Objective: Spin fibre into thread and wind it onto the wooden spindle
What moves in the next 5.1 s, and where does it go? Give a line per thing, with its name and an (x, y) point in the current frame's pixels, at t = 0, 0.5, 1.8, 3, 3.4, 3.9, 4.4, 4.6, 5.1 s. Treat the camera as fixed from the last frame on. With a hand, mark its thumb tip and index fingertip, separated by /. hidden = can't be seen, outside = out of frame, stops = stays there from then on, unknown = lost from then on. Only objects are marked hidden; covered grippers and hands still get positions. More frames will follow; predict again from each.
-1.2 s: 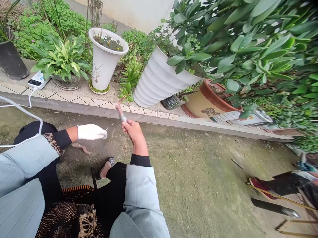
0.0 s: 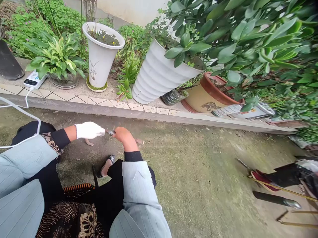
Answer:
straight wooden spindle wound with grey thread: (113, 134) (121, 119) (107, 144) (118, 129) (130, 117) (108, 141) (124, 117) (113, 135) (129, 115)
curved wooden stick: (87, 141) (88, 142) (89, 139) (87, 138) (84, 151) (84, 140) (82, 142) (84, 141) (85, 142)
left hand: (101, 134)/(100, 136) (102, 133)/(101, 135) (101, 131)/(101, 133) (104, 127)/(106, 129) (106, 124)/(108, 127) (101, 125)/(102, 124) (106, 134)/(106, 137) (104, 131)/(102, 133) (106, 129)/(105, 133)
right hand: (113, 136)/(114, 136) (119, 119)/(119, 123) (109, 147)/(111, 149) (115, 132)/(113, 132) (127, 115)/(127, 118) (110, 146)/(111, 147) (121, 117)/(121, 120) (114, 139)/(116, 140) (127, 113)/(125, 116)

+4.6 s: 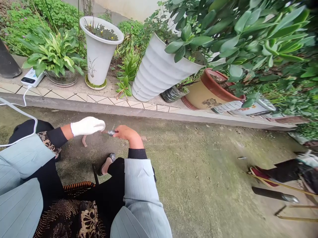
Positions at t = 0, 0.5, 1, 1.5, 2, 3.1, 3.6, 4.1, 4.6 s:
straight wooden spindle wound with grey thread: (113, 133) (129, 112) (109, 137) (123, 116) (100, 144) (113, 133) (98, 158) (111, 138) (119, 131)
curved wooden stick: (84, 139) (85, 140) (85, 139) (86, 142) (81, 146) (83, 160) (77, 150) (82, 162) (83, 159)
left hand: (103, 128)/(101, 131) (105, 127)/(105, 131) (102, 126)/(100, 129) (105, 134)/(102, 137) (93, 130)/(92, 132) (95, 148)/(93, 151) (89, 137)/(88, 141) (92, 152)/(89, 155) (94, 148)/(93, 150)
right hand: (114, 137)/(116, 138) (126, 110)/(125, 114) (110, 141)/(112, 142) (120, 116)/(119, 118) (99, 150)/(98, 148) (111, 131)/(111, 134) (99, 165)/(98, 163) (110, 141)/(111, 142) (115, 130)/(116, 132)

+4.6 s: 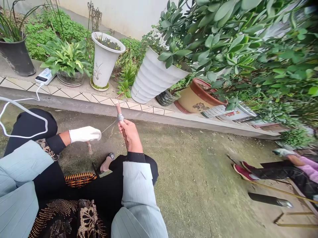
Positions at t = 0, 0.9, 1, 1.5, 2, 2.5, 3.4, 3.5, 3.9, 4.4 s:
straight wooden spindle wound with grey thread: (122, 122) (116, 125) (114, 126) (120, 125) (108, 138) (121, 122) (117, 126) (112, 133) (108, 137) (118, 124)
curved wooden stick: (89, 147) (91, 140) (92, 142) (85, 141) (90, 143) (90, 143) (90, 144) (89, 146) (87, 141) (93, 141)
left hand: (100, 137)/(97, 140) (101, 138)/(99, 142) (101, 139)/(99, 142) (100, 130)/(99, 134) (98, 134)/(96, 137) (100, 136)/(98, 139) (100, 137)/(98, 141) (100, 136)/(97, 140) (98, 128)/(97, 131) (102, 138)/(99, 142)
right hand: (119, 121)/(119, 124) (113, 125)/(112, 126) (112, 127)/(112, 128) (117, 126)/(116, 127) (109, 141)/(110, 143) (118, 122)/(118, 123) (115, 128)/(114, 129) (111, 135)/(112, 136) (107, 139)/(106, 139) (115, 125)/(115, 125)

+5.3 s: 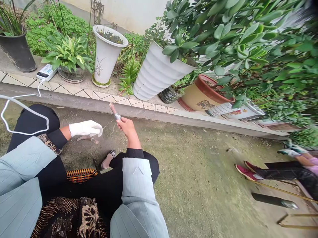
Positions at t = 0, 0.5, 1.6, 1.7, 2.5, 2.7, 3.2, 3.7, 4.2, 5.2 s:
straight wooden spindle wound with grey thread: (119, 120) (119, 121) (122, 119) (120, 119) (124, 117) (116, 123) (127, 114) (108, 130) (123, 116) (114, 123)
curved wooden stick: (88, 138) (87, 138) (81, 139) (81, 139) (80, 139) (85, 139) (87, 146) (90, 143) (84, 144) (77, 147)
left hand: (102, 134)/(99, 137) (101, 126)/(100, 129) (103, 136)/(102, 140) (103, 137)/(101, 140) (103, 134)/(101, 137) (100, 130)/(99, 133) (102, 129)/(100, 133) (98, 128)/(96, 131) (102, 134)/(100, 138) (99, 129)/(98, 132)
right hand: (117, 121)/(116, 122) (115, 122)/(115, 124) (119, 118)/(118, 120) (117, 121)/(116, 122) (120, 115)/(119, 116) (113, 126)/(113, 127) (124, 114)/(122, 116) (108, 133)/(108, 134) (119, 114)/(118, 116) (112, 126)/(112, 126)

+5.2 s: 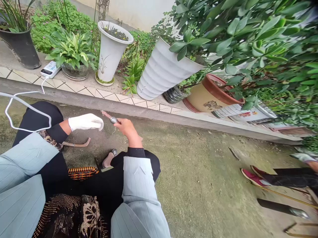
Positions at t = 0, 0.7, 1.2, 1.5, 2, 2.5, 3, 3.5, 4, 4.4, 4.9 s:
straight wooden spindle wound with grey thread: (116, 122) (124, 115) (113, 125) (123, 114) (106, 139) (120, 119) (122, 119) (109, 138) (126, 112) (110, 135) (121, 115)
curved wooden stick: (79, 145) (78, 145) (78, 145) (84, 145) (86, 145) (87, 140) (91, 146) (90, 141) (84, 139) (83, 143) (90, 139)
left hand: (101, 127)/(100, 131) (103, 131)/(101, 135) (102, 121)/(101, 124) (103, 128)/(101, 132) (102, 124)/(100, 126) (103, 131)/(100, 134) (102, 121)/(101, 124) (101, 129)/(98, 131) (104, 125)/(103, 130) (102, 128)/(99, 131) (104, 134)/(102, 137)
right hand: (115, 125)/(114, 125) (121, 115)/(120, 116) (112, 129)/(108, 125) (119, 114)/(118, 114) (108, 144)/(108, 144) (117, 121)/(117, 122) (118, 120)/(116, 120) (111, 141)/(112, 142) (123, 112)/(121, 114) (110, 139)/(111, 140) (117, 115)/(116, 116)

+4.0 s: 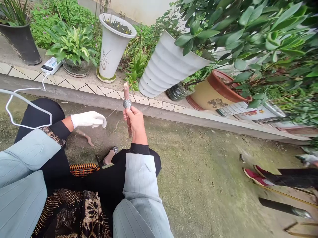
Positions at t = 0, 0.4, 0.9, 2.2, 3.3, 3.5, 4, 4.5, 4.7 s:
straight wooden spindle wound with grey thread: (128, 109) (111, 133) (122, 112) (126, 112) (113, 109) (106, 128) (122, 106) stops
curved wooden stick: (85, 136) (84, 140) (91, 137) (91, 130) (87, 126) (86, 125) (90, 138) (90, 132) (91, 129)
left hand: (105, 123)/(104, 128) (103, 125)/(101, 128) (105, 132)/(104, 135) (106, 123)/(105, 127) (103, 114)/(101, 117) (103, 117)/(100, 119) (106, 116)/(104, 121) (106, 112)/(105, 117) (107, 120)/(104, 124)
right hand: (124, 109)/(123, 111) (111, 136)/(112, 137) (119, 112)/(118, 113) (123, 112)/(122, 114) (112, 112)/(113, 114) (109, 132)/(110, 133) (119, 107)/(119, 108) (121, 103)/(122, 106) (118, 104)/(117, 107)

